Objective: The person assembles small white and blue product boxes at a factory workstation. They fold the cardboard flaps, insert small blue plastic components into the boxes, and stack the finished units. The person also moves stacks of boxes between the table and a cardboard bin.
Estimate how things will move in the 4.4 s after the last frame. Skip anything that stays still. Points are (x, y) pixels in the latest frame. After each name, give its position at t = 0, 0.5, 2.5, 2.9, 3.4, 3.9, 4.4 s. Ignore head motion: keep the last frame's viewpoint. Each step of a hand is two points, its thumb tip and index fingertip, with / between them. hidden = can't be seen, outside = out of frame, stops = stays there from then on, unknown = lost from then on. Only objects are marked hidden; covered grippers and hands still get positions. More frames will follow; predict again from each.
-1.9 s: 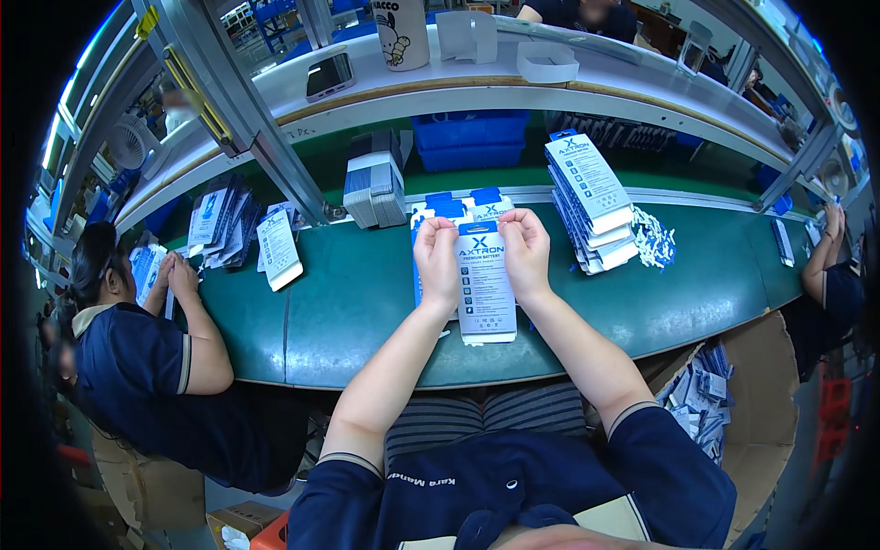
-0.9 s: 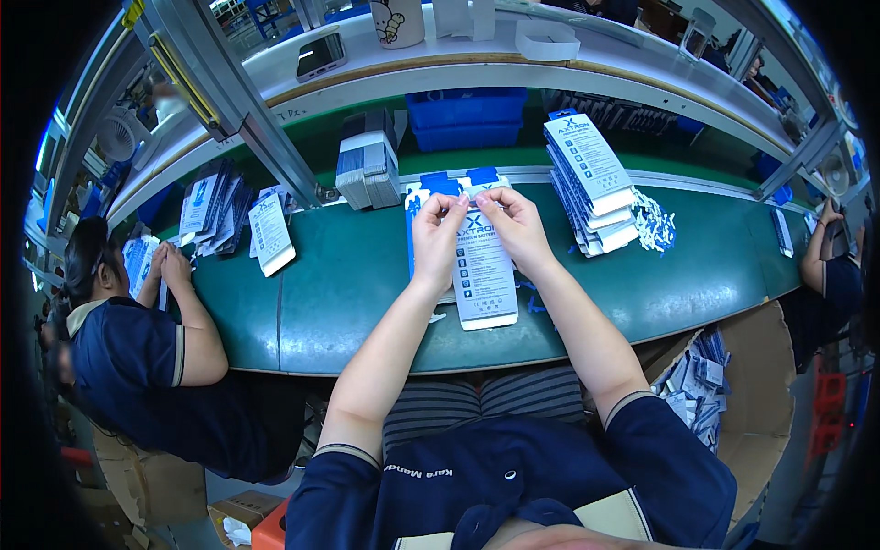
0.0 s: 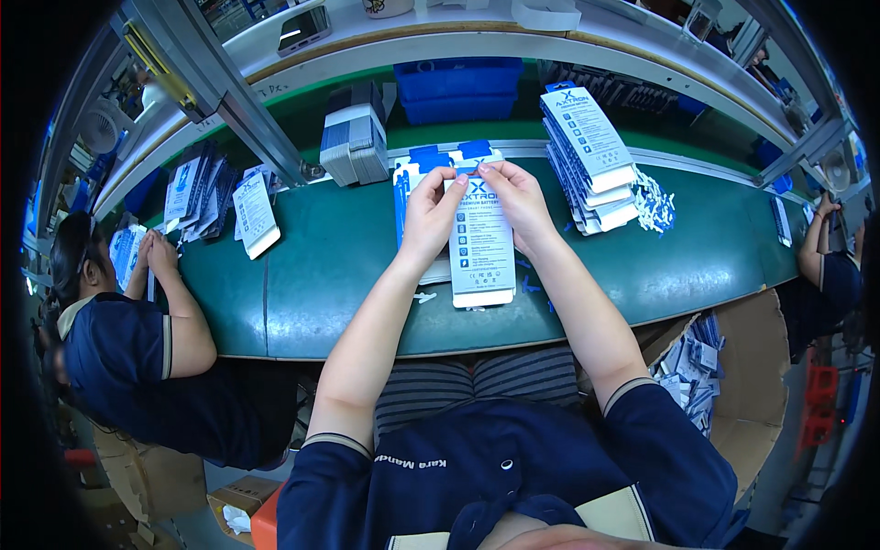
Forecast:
assembled white and blue product box: (481, 241) (479, 244) (480, 244) (476, 247) (419, 180) (443, 167) (590, 122)
left hand: (463, 180)/(466, 181) (459, 178)/(463, 184) (465, 186)/(466, 186) (457, 184)/(457, 186) (351, 159)/(357, 165) (355, 158)/(370, 163) (368, 159)/(386, 167)
right hand: (483, 166)/(475, 174) (478, 172)/(470, 178) (473, 181)/(466, 186) (470, 186)/(465, 177) (454, 205)/(468, 166) (465, 212)/(478, 166) (587, 153)/(615, 135)

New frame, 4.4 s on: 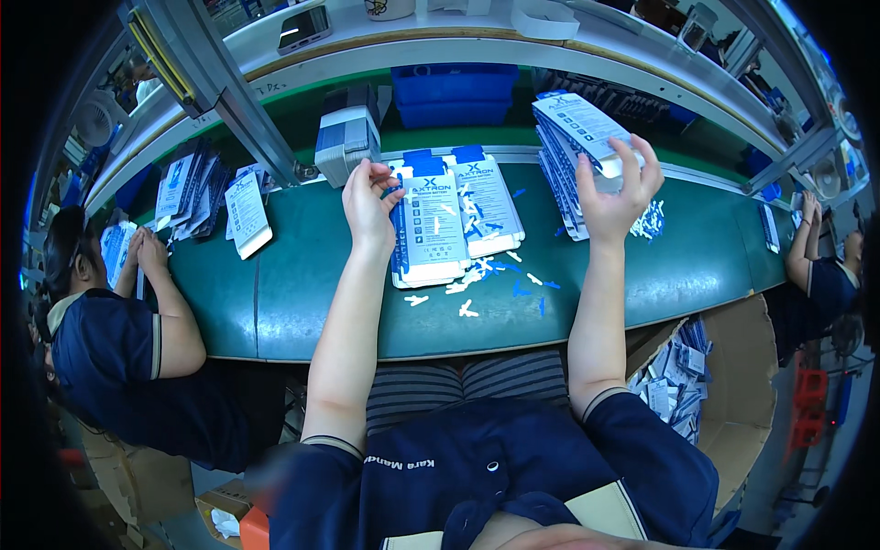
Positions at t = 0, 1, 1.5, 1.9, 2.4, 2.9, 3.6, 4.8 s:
assembled white and blue product box: (584, 129) (583, 128) (583, 128) (592, 141) (642, 204) (665, 332) (665, 332) hidden
stack of assembled white and blue boxes: (569, 179) (569, 179) (587, 185) (603, 203) (653, 275) (703, 348) hidden hidden
left hand: (363, 160)/(381, 169) (378, 155)/(392, 167) (374, 155)/(389, 167) (373, 154)/(388, 165) (367, 151)/(379, 162) (356, 142)/(369, 154) (369, 143)/(381, 156) (398, 155)/(402, 160)
right hand: (581, 160)/(609, 142) (564, 236)/(642, 205) (567, 229)/(634, 204) (574, 242)/(642, 218) (602, 297)/(674, 280) (675, 384)/(692, 425) (690, 364)/(671, 334) (587, 297)/(591, 295)

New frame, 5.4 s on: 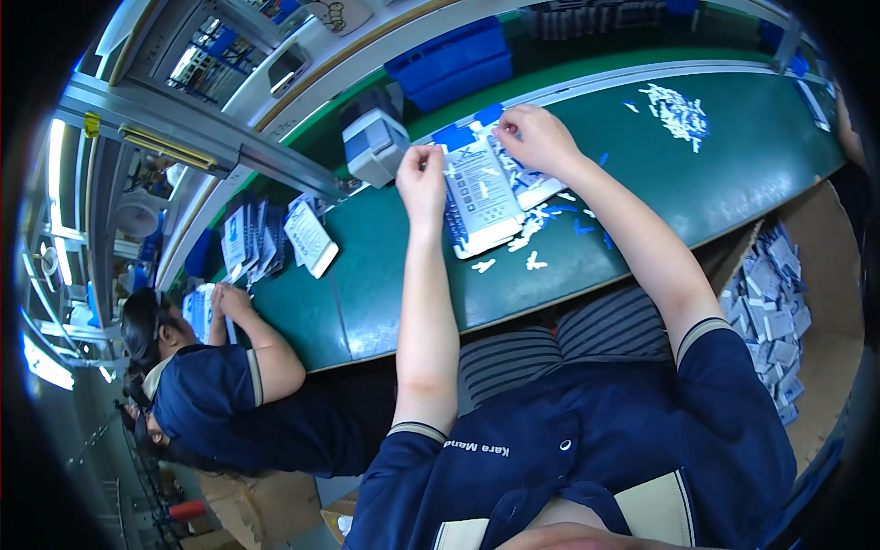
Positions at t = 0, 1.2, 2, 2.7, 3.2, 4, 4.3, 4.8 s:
flat white and blue box blank: (477, 188) (432, 160) (434, 153) (466, 154) (566, 200) (497, 156) (501, 159) (491, 160)
flat white and blue box blank: (525, 168) (518, 158) (525, 151) hidden hidden (578, 120) (615, 111) (616, 105)
left hand: (437, 146)/(440, 155) (397, 146)/(345, 149) (375, 149)/(377, 149) (406, 153)/(400, 145) (564, 207)/(563, 187) (458, 159)/(456, 151) (462, 161)/(464, 152) (454, 154)/(457, 144)
right hand: (499, 136)/(507, 133) (502, 146)/(526, 120) (526, 132)/(542, 129) (605, 62)/(606, 55) (607, 63)/(606, 55) (594, 74)/(594, 70) (628, 70)/(628, 73) (644, 95)/(650, 100)

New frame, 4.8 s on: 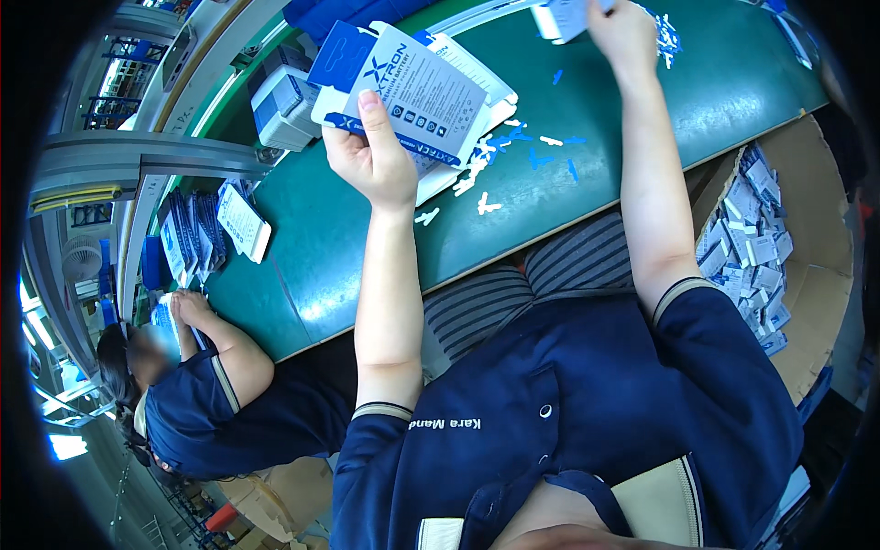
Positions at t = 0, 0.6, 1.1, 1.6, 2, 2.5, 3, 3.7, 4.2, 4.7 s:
flat white and blue box blank: (406, 96) (316, 128) (284, 151) (286, 151) (356, 112) (375, 86) (379, 87) (385, 90) stops
flat white and blue box blank: (567, 16) (602, 37) (480, 75) (499, 156) (444, 126) (424, 152) (500, 113) (569, 114) (547, 153) (501, 286)
small white and blue scraps: (500, 148) (500, 148) (500, 148) (500, 148) (500, 148) (500, 148) (500, 148) (500, 148) (477, 157) (493, 164)
left hand: (361, 98)/(366, 85) (254, 136)/(265, 99) (258, 137)/(261, 128) (258, 136)/(263, 128) (313, 92)/(342, 58) (332, 90)/(363, 67) (334, 89)/(357, 66) (329, 88)/(349, 64) stops
right hand: (600, 5)/(608, 11) (605, 45)/(617, 56) (494, 94)/(477, 72) (507, 147)/(481, 136) (453, 123)/(438, 111) (448, 142)/(416, 137) (487, 115)/(476, 107) (559, 131)/(553, 98) (531, 179)/(536, 131) (490, 348)/(485, 238)

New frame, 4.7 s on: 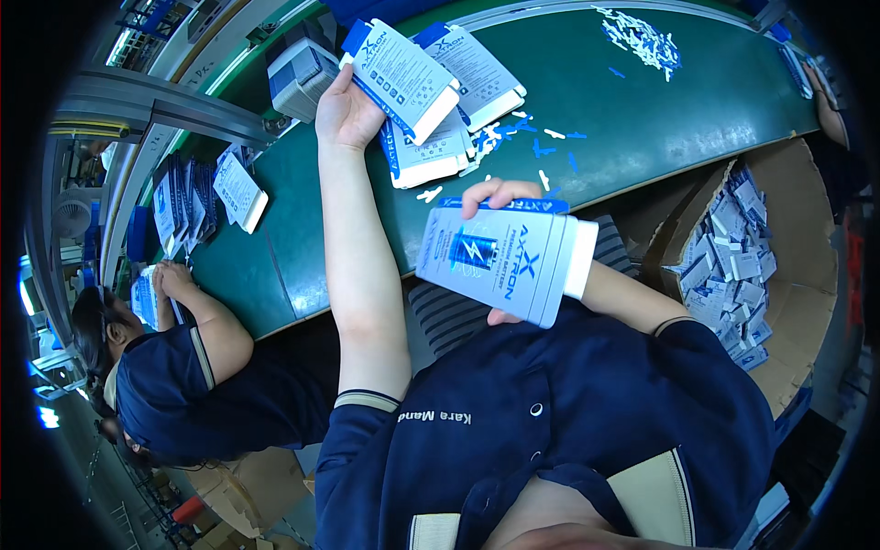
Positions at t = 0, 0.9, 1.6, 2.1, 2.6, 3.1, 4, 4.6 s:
flat white and blue box blank: (401, 78) (399, 77) (416, 88) (379, 101) (371, 101) stops
flat white and blue box blank: (503, 258) (550, 160) (562, 126) (573, 71) (556, 98) (521, 115) (604, 127) (471, 246)
small white and blue scraps: (506, 140) (500, 134) (526, 136) (541, 138) (541, 138) (549, 178) (556, 148) (560, 124)
left hand: (344, 67)/(370, 45) (341, 67)/(365, 44) (363, 59)/(403, 44) (340, 70)/(381, 56) (330, 74)/(370, 56) stops
right hand: (486, 324)/(493, 208) (552, 213)/(534, 109) (568, 171)/(538, 61) (566, 88)/(572, 29) (561, 139)/(540, 40) (522, 160)/(495, 89) (612, 175)/(573, 66) (490, 271)/(445, 229)

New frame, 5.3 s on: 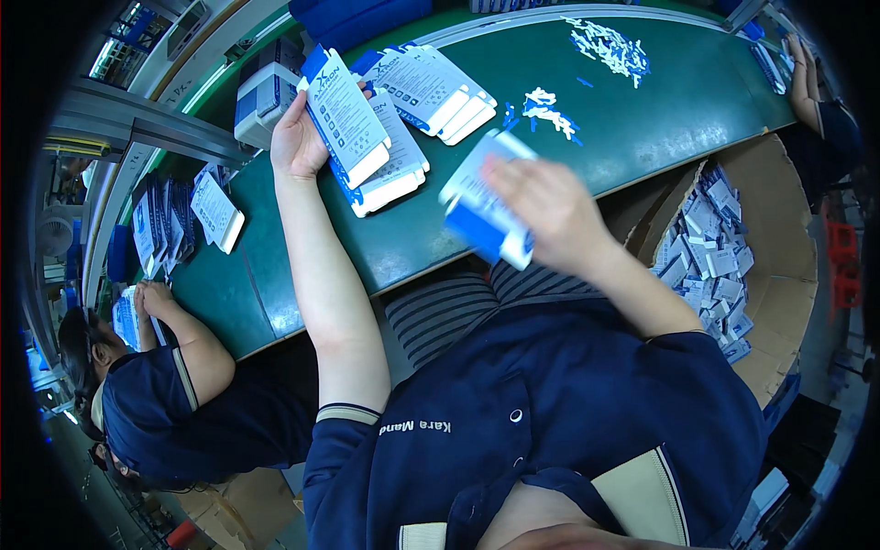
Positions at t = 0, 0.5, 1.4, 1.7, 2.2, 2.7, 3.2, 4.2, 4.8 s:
flat white and blue box blank: (492, 197) (471, 159) (517, 193) (627, 114) (491, 262) (576, 105) (499, 115) (488, 128) (488, 128)
small white and blue scraps: (545, 114) (547, 111) (592, 85) (587, 81) (594, 84) (601, 72) stops
right hand: (509, 215)/(489, 174) (485, 179)/(468, 140) (530, 211)/(511, 178) (614, 134)/(610, 90) (512, 273)/(484, 247) (590, 124)/(571, 93) (489, 160)/(492, 109) (656, 8)/(667, 16) outside

